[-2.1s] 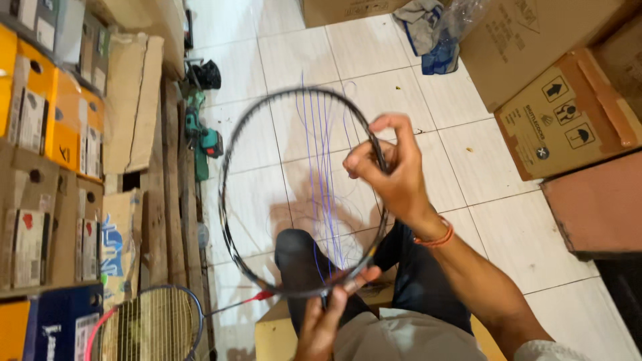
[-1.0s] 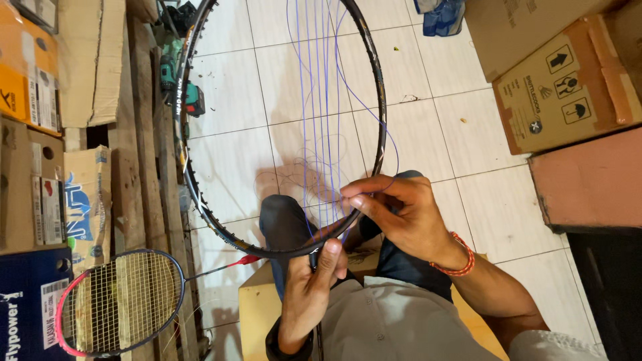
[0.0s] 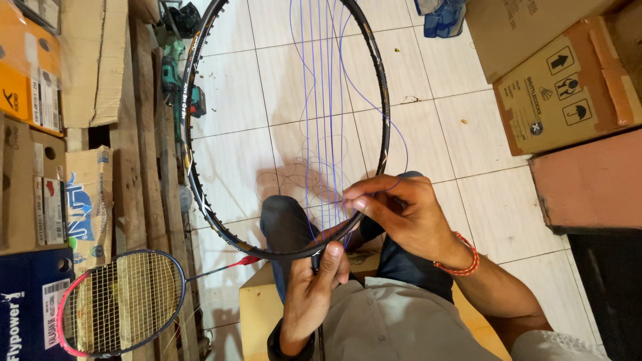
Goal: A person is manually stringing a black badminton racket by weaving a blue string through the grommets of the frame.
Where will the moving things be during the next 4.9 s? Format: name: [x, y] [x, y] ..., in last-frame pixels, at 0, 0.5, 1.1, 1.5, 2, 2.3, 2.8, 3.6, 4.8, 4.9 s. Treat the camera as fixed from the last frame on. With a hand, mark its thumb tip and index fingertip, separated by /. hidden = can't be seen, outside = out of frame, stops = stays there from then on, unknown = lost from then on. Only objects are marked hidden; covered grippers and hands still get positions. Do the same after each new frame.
black badminton racket: [286, 125] [285, 128] [289, 130] [285, 123] [315, 113] [324, 108] [284, 109] [236, 117] [212, 106] [219, 109]
blue racket string: [327, 120] [326, 123] [326, 125] [319, 125] [335, 115] [336, 113] [306, 112] [284, 118] [256, 105] [261, 106]
left hand: [334, 243]/[340, 276] [334, 245]/[342, 269] [335, 247]/[348, 256] [323, 238]/[354, 228] [327, 229]/[366, 234] [331, 227]/[370, 231] [309, 232]/[345, 233] [284, 236]/[324, 241] [280, 226]/[286, 266] [284, 228]/[300, 252]
right hand: [355, 201]/[347, 197] [353, 204]/[345, 201] [354, 205]/[344, 202] [358, 213]/[343, 209] [366, 211]/[358, 211] [366, 227]/[377, 222] [356, 220]/[360, 218] [374, 200]/[364, 193] [343, 186]/[330, 196] [330, 203]/[344, 224]

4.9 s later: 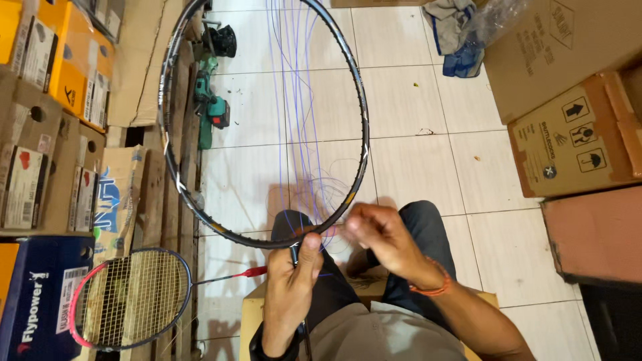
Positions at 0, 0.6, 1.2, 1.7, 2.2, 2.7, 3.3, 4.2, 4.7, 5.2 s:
black badminton racket: [265, 120] [264, 122] [298, 121] [250, 122] [286, 126] [298, 133] [317, 143] [326, 205] stops
blue racket string: [300, 122] [299, 127] [331, 128] [278, 124] [320, 128] [334, 136] [355, 143] [382, 184] [381, 185] [376, 185]
left hand: [309, 236]/[319, 262] [315, 235]/[332, 227] [344, 237]/[356, 232] [295, 239]/[300, 216] [339, 239]/[348, 228] [347, 250]/[355, 238] [354, 263]/[369, 260] [359, 304]/[377, 299] [359, 304]/[373, 298] [359, 305]/[368, 295]
right hand: [353, 218]/[363, 241] [363, 207]/[355, 201] [395, 261]/[395, 260] [330, 256]/[350, 272] [396, 235]/[380, 213] [377, 237]/[383, 237] [377, 226]/[382, 221] [418, 160]/[414, 160] [424, 153]/[416, 154] [411, 158]/[412, 158]

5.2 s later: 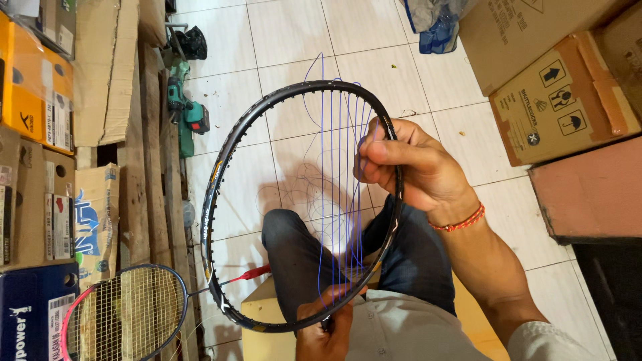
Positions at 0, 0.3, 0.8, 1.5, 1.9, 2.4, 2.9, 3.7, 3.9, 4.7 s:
black badminton racket: [303, 206] [303, 206] [308, 201] [287, 195] [287, 195] [286, 196] [284, 196] [283, 197] [284, 197] [271, 146]
blue racket string: [343, 180] [344, 181] [346, 178] [325, 176] [323, 177] [321, 177] [318, 178] [316, 179] [317, 179] [307, 146]
left hand: [347, 299]/[354, 289] [348, 298]/[362, 292] [346, 300]/[353, 290] [336, 297]/[333, 285] [334, 297]/[334, 287] [334, 298]/[331, 287] [333, 298]/[331, 287] [332, 299]/[330, 288] [332, 299]/[330, 288] [324, 260]/[345, 254]
right hand: [374, 149]/[376, 148] [375, 148]/[377, 149] [385, 125]/[376, 103] [389, 100]/[401, 87] [385, 103]/[392, 88] [378, 113]/[379, 106] [389, 106]/[393, 99] [384, 111]/[386, 107] [384, 111]/[387, 107] [336, 166]/[334, 139]

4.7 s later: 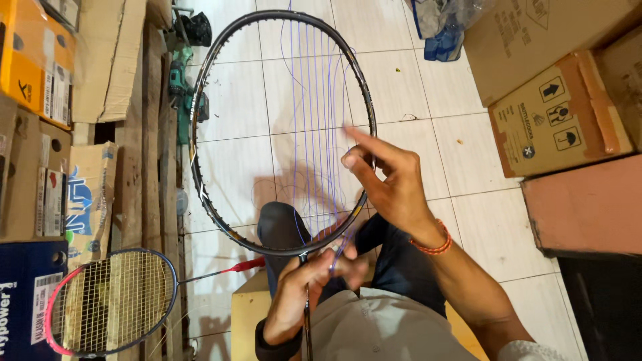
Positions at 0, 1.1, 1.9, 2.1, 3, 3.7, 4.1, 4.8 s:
black badminton racket: [283, 133] [276, 138] [278, 139] [275, 139] [305, 118] [221, 120] [129, 141] [226, 118]
blue racket string: [320, 135] [321, 134] [322, 134] [317, 136] [326, 124] [285, 122] [225, 131] [285, 119]
left hand: [330, 252]/[351, 247] [331, 252]/[353, 236] [331, 250]/[352, 234] [329, 252]/[350, 235] [330, 227]/[357, 216] [295, 212]/[315, 195] [258, 224]/[278, 201] [298, 221]/[311, 228]
right hand: [348, 158]/[348, 131] [356, 197]/[348, 196] [354, 199]/[347, 197] [355, 207]/[345, 209] [456, 210]/[455, 203] [369, 169]/[350, 160] [353, 184]/[367, 196] [337, 206]/[357, 220]

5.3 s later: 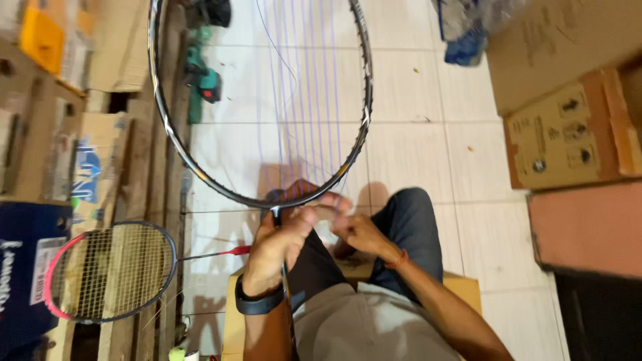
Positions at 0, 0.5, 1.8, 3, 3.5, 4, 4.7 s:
black badminton racket: [261, 98] [314, 105] [290, 122] [324, 174] [323, 176] [328, 175] [281, 171]
blue racket string: [306, 105] [358, 108] [343, 124] [387, 163] [387, 165] [386, 164] [343, 159]
left hand: [314, 213]/[340, 200] [353, 229]/[358, 223] [333, 252]/[327, 238] [359, 288]/[371, 269] [360, 289]/[372, 269] [355, 293]/[357, 273] [331, 290]/[334, 275]
right hand: [335, 232]/[353, 240] [376, 260]/[346, 238] [391, 214]/[393, 220] [431, 156]/[422, 158] [433, 145]/[427, 148] [437, 135]/[434, 115] [443, 123]/[455, 115]

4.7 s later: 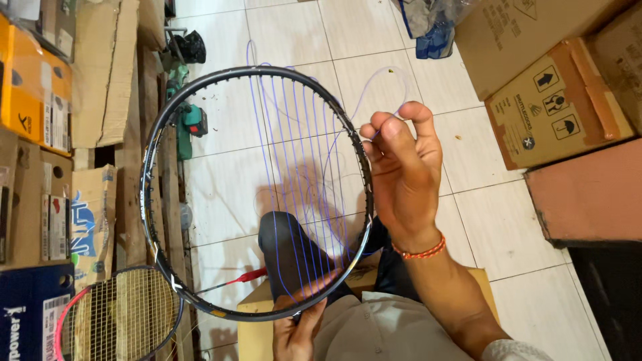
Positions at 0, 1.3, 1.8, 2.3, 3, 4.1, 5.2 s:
black badminton racket: [257, 194] [262, 175] [264, 175] [285, 170] [56, 157] [121, 138] hidden
blue racket string: [306, 175] [313, 171] [316, 171] [325, 166] [272, 143] [305, 192] [263, 182]
left hand: [323, 301]/[325, 286] [324, 285]/[333, 267] [327, 289]/[334, 270] [329, 277]/[338, 259] [157, 216]/[155, 218] [233, 229]/[241, 216] unknown
right hand: [391, 127]/[403, 116] [353, 215]/[353, 212] [355, 217]/[354, 212] [368, 228]/[361, 228] [420, 172]/[425, 169] [331, 235]/[355, 247] [366, 198]/[372, 211]

